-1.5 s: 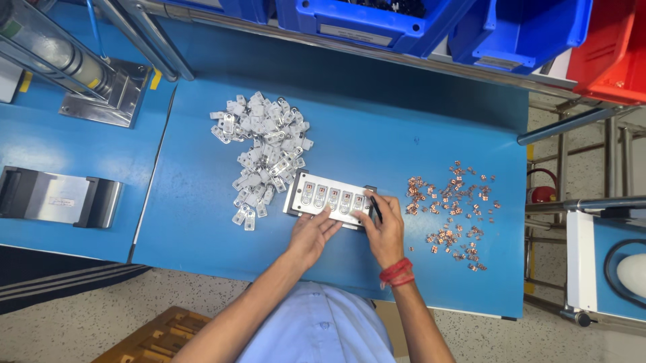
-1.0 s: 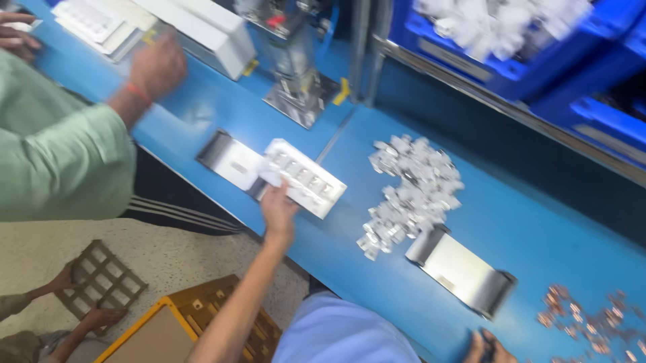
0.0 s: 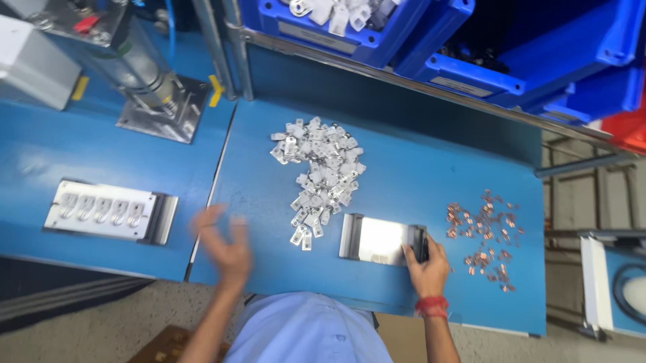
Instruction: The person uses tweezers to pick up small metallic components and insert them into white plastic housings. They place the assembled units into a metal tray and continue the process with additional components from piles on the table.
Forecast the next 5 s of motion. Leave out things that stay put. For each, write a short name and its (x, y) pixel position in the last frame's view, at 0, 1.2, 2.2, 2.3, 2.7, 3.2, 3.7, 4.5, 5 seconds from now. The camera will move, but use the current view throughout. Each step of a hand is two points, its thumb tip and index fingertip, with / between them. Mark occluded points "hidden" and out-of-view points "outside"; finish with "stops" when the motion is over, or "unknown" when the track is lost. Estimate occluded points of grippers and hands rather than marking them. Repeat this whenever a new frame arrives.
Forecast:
empty five-slot metal tray: (138, 163) (138, 163) (138, 163) (138, 163) (138, 163) (115, 159) (307, 207) (437, 253) (408, 251)
black tweezers: hidden hidden hidden hidden hidden hidden hidden (524, 312) (561, 312)
pile of white plastic housings: (321, 173) (303, 193) (295, 198) (293, 201) (283, 202) (294, 200) stops
left hand: (237, 219)/(221, 208) (357, 259)/(345, 226) (341, 179)/(338, 161) (339, 204)/(337, 187) (261, 206)/(258, 184) (120, 180)/(135, 141) (299, 228)/(300, 183) (443, 278)/(460, 235) (389, 285)/(377, 264)
right hand: (405, 246)/(422, 233) (419, 258)/(443, 237) (399, 275)/(426, 253) (399, 273)/(425, 252) (388, 269)/(412, 248) (386, 265)/(398, 248) (404, 265)/(428, 250) (522, 315)/(522, 305) (555, 312)/(563, 308)

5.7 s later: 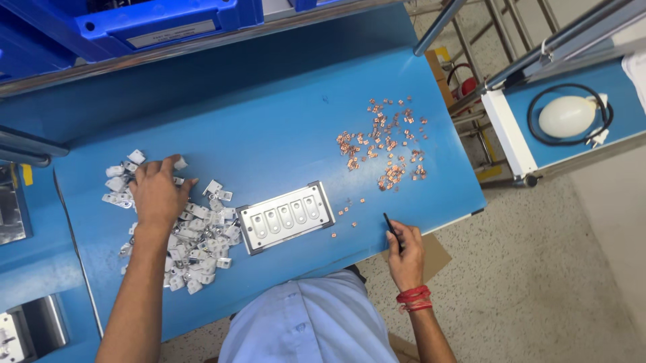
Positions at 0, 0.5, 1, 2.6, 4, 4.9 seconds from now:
black tweezers: (392, 230) (356, 231) (359, 228) (302, 273) (274, 252) (287, 244)
pile of white plastic housings: (177, 227) (175, 225) (163, 227) (97, 268) stops
left hand: (196, 180)/(178, 156) (211, 202)/(207, 194) (210, 199)/(199, 190) unknown
right hand: (388, 233)/(390, 221) (346, 232)/(353, 224) (350, 228)/(353, 219) (294, 280)/(295, 270) (265, 266)/(264, 258) (279, 256)/(279, 249)

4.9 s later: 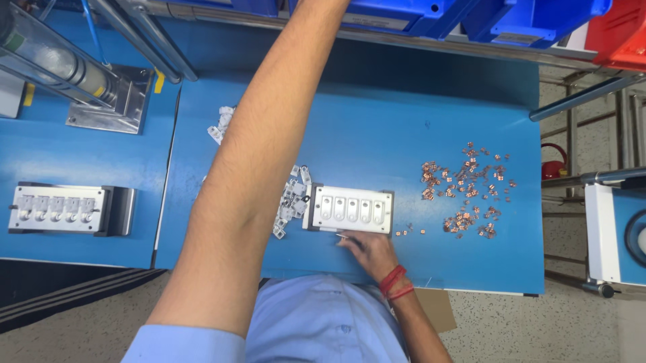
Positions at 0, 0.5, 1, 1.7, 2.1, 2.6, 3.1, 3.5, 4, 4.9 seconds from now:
black tweezers: (351, 240) (342, 238) (402, 275) (401, 267) (397, 270) (391, 275) (393, 273) (399, 269) (376, 271) (367, 266)
right hand: (341, 248)/(341, 241) (332, 245)/(334, 236) (387, 275)/(391, 264) (388, 270)/(390, 260) (383, 272)/(386, 263) (378, 274)/(383, 266) (379, 273)/(383, 264) (387, 268)/(390, 258) (367, 273)/(368, 259) (349, 268)/(351, 259)

